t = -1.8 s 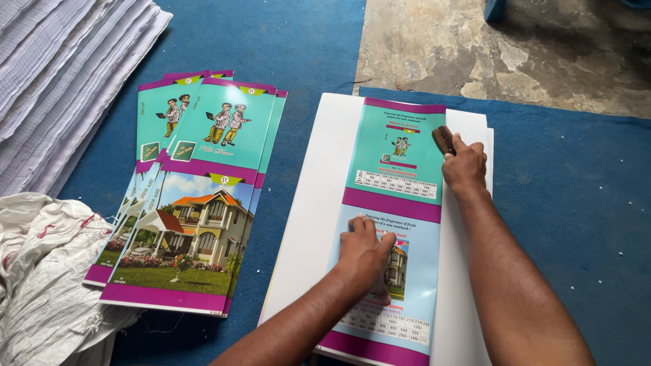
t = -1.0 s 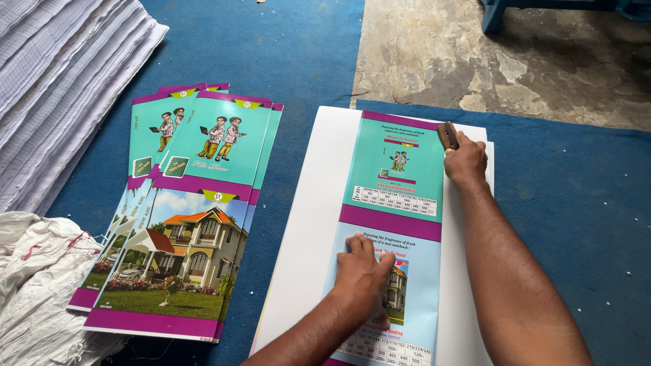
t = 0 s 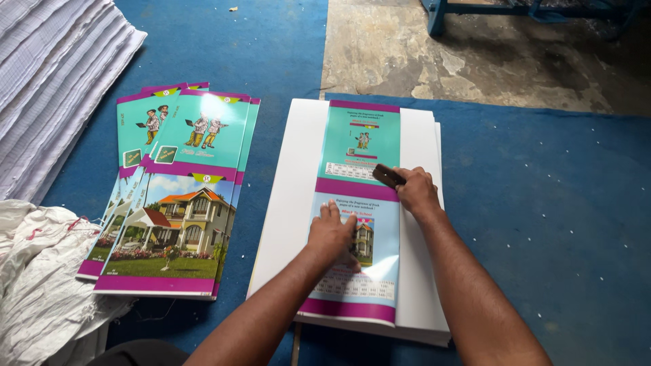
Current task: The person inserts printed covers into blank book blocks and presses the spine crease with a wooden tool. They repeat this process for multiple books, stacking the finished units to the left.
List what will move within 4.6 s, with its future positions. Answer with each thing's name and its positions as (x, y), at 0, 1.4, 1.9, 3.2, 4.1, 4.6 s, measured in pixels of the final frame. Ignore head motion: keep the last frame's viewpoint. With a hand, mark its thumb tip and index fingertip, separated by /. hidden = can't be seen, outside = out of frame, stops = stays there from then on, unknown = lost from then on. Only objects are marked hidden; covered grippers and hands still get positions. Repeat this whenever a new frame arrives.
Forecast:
wooden creasing tool: (393, 179) (398, 306) (405, 329) (498, 285) (517, 328) (517, 328)
printed notebook cover sheet: (357, 198) (357, 200) (359, 200) (359, 204) (330, 187) (291, 154)
left hand: (355, 274)/(353, 214) (358, 272)/(348, 220) (359, 273)/(349, 220) (398, 290)/(382, 238) (320, 239)/(318, 238) (252, 194)/(250, 175)
right hand: (398, 186)/(394, 169) (402, 285)/(384, 275) (414, 307)/(393, 297) (471, 253)/(488, 249) (429, 273)/(443, 267) (430, 275)/(444, 270)

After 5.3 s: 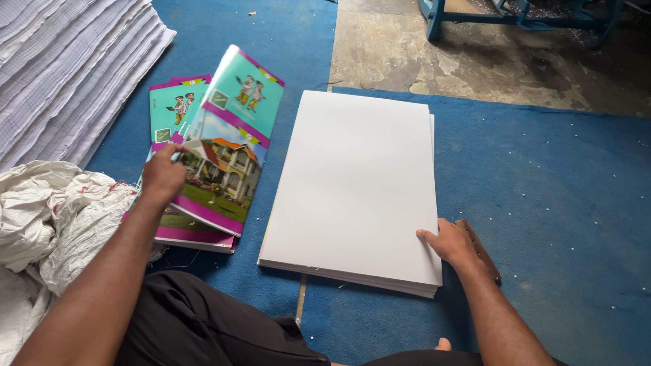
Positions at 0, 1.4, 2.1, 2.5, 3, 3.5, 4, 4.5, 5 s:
printed notebook cover sheet: (226, 137) (207, 145) stops
printed notebook cover sheet: (358, 181) (358, 177) (361, 175) (365, 170) (360, 178) (377, 176) (396, 175) (381, 179) (393, 152)
left hand: (176, 168)/(186, 150) (284, 214)/(268, 196) (295, 227)/(277, 207) (294, 215)/(274, 203) (279, 207)/(278, 210) (304, 207)/(296, 208) (325, 211)/(311, 190) (330, 216)/(341, 207) (336, 192)/(343, 199)
right hand: (419, 232)/(432, 229) (422, 230)/(434, 227) (431, 217)/(440, 212) (439, 210)/(436, 208) (432, 218)/(438, 214) (453, 220)/(463, 206) (466, 198)/(471, 186) (411, 186)/(435, 170) (375, 198)/(377, 173)

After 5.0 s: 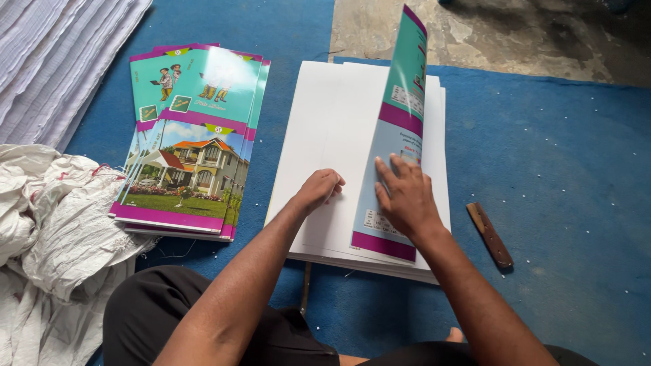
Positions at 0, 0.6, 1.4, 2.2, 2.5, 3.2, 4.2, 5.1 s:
printed notebook cover sheet: (399, 137) (373, 133) (373, 139) (371, 140) (372, 140) (370, 143) stops
left hand: (336, 179)/(343, 186) (339, 168)/(340, 175) (331, 172)/(319, 168) (316, 173)/(314, 168) (316, 174)/(313, 168) (331, 174)/(335, 174) (351, 185)/(353, 167) (362, 199)/(352, 156)
right hand: (378, 187)/(380, 159) (352, 184)/(355, 172) (365, 164)/(390, 135) (361, 167)/(385, 139) (360, 167)/(384, 140) (359, 168)/(382, 141) (365, 171)/(376, 149) (452, 189)/(457, 177)

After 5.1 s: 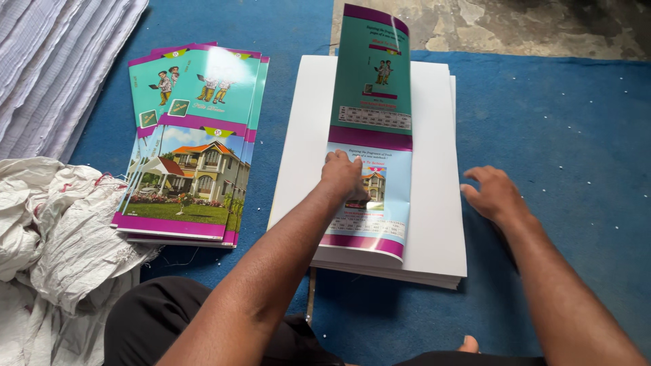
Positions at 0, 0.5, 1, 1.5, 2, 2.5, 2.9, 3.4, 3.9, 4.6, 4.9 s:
wooden creasing tool: (508, 233) (506, 229) (453, 179) (401, 189) (404, 154) (403, 124) (408, 104) (409, 81) (407, 62) (404, 79) (403, 100)
left hand: (368, 203)/(356, 158) (365, 206)/(353, 161) (365, 207)/(353, 162) (362, 207)/(351, 168) (365, 211)/(361, 155) (362, 207)/(361, 156) (359, 204)/(362, 154) (357, 201)/(359, 154) (352, 198)/(357, 151) (359, 201)/(357, 154) (363, 202)/(358, 155)
right hand: (463, 189)/(469, 176) (496, 234)/(510, 225) (454, 182)/(448, 170) (412, 200)/(396, 180) (413, 167)/(405, 146) (410, 139)/(409, 121) (413, 119)/(415, 102) (413, 97)/(419, 81) (411, 80)/(417, 63) (408, 94)/(408, 81) (406, 114)/(407, 100)

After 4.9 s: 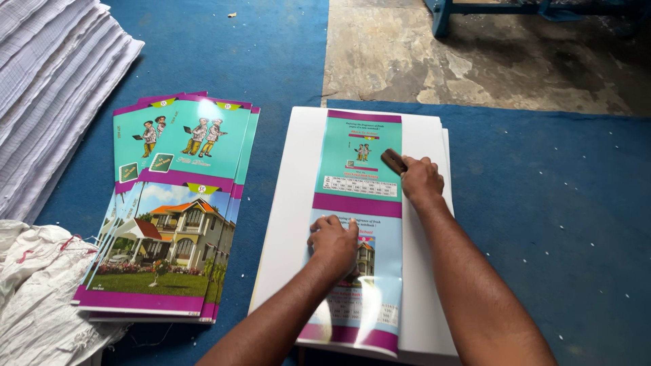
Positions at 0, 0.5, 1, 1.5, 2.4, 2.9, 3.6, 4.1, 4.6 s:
wooden creasing tool: (399, 165) (412, 224) (420, 263) (416, 299) outside outside outside stops
printed notebook cover sheet: (357, 213) (360, 218) (361, 218) (359, 212) (360, 211) (363, 215) (362, 224) (339, 225) (319, 213)
left hand: (357, 275)/(352, 220) (360, 277)/(355, 218) (363, 275)/(357, 223) (364, 268)/(355, 219) (363, 263)/(352, 219) (363, 275)/(366, 264) (404, 318)/(377, 266) (360, 316)/(337, 264) (337, 291)/(329, 259)
right hand: (402, 174)/(403, 158) (407, 211)/(404, 194) (411, 233)/(407, 213) (414, 256)/(405, 238) (415, 323)/(398, 305) (426, 346)/(413, 332) (506, 336)/(503, 314) (493, 311)/(515, 292) (448, 316)/(467, 306)

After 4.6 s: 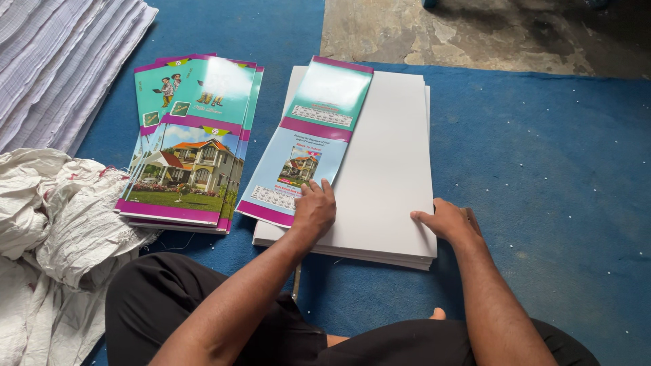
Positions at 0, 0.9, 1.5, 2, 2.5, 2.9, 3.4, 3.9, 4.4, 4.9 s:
printed notebook cover sheet: (312, 136) (277, 98) (217, 117) (193, 136) stops
printed notebook cover sheet: (366, 163) (366, 163) (366, 163) (366, 163) (366, 163) (366, 163) (350, 155) (355, 155) (356, 145) (356, 153)
left hand: (327, 201)/(321, 177) (259, 155)/(261, 145) (173, 161)/(180, 141) (144, 186)/(142, 177) (155, 196)/(145, 184) (176, 176)/(177, 164) (267, 202)/(257, 192) (272, 207)/(267, 208) (261, 193)/(262, 199) (268, 206)/(270, 204)
right hand: (412, 214)/(429, 211) (413, 216)/(430, 213) (413, 216)/(428, 212) (414, 217)/(429, 211) (414, 215)/(428, 210) (413, 214)/(426, 209) (410, 214)/(428, 208) (422, 200)/(433, 193) (435, 188)/(438, 184) (426, 200)/(440, 181)

